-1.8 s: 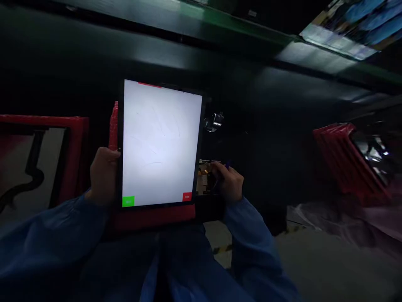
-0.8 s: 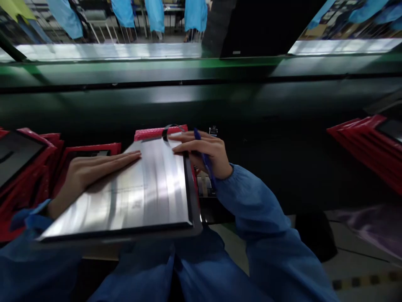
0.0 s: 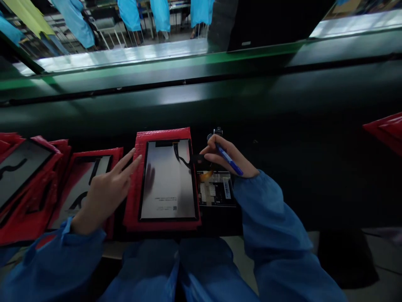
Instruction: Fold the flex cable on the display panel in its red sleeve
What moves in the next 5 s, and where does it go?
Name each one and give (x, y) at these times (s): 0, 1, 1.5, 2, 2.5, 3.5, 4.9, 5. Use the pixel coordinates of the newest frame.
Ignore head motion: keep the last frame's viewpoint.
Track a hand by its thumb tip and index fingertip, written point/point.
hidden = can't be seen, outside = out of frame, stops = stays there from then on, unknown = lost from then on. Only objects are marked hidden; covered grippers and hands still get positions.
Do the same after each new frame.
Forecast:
display panel with black flex cable: (168, 180) (170, 179) (168, 184) (168, 184) (139, 189) (85, 195) stops
red bubble-wrap sleeve: (163, 180) (163, 180) (163, 180) (153, 187) (122, 188) (80, 199) stops
blue pen: (229, 159) (206, 174) (211, 172) (209, 171) (209, 170) (206, 173) (203, 170) (202, 170)
orange test connector cable: (206, 174) (191, 172) (190, 168) (192, 172) (191, 173) (193, 178) stops
right hand: (202, 157)/(213, 151) (183, 175)/(198, 167) (188, 165)/(202, 161) (187, 166)/(200, 163) (187, 167)/(201, 163) (184, 170)/(198, 164) (182, 170)/(194, 165) (181, 170)/(194, 165)

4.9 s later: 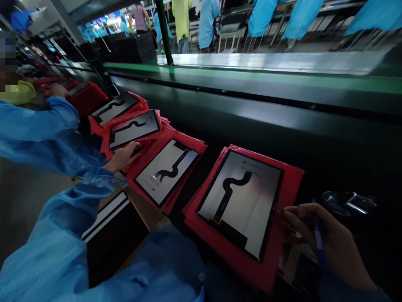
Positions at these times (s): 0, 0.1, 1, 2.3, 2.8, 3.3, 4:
display panel with black flex cable: (241, 202) (241, 202) (241, 202) (242, 193) stops
blue pen: (318, 237) (318, 238) (333, 243) (290, 276) (286, 239) (311, 232) (305, 233)
orange test connector cable: (288, 228) (288, 229) (293, 223) (260, 225) (255, 222) (275, 210) (269, 214)
left hand: (139, 153)/(140, 149) (139, 153)/(140, 150) (207, 200)/(200, 196) (252, 180)/(257, 178) (259, 169)/(273, 188) (273, 197)/(266, 201) (263, 205)/(257, 209)
right hand: (280, 214)/(295, 218) (280, 213)/(296, 218) (305, 208)/(315, 210) (238, 220)/(252, 243) (260, 216)/(276, 221) (280, 204)/(304, 217) (272, 206)/(298, 219)

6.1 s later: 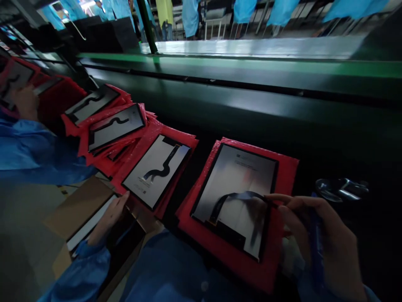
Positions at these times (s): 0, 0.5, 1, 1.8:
blue pen: (317, 247) (364, 286) (309, 297) (243, 248)
orange test connector cable: (279, 206) (292, 223) stops
right hand: (276, 205)/(286, 208) (297, 258)/(317, 265) (271, 265)/(272, 267) (237, 237)/(247, 214)

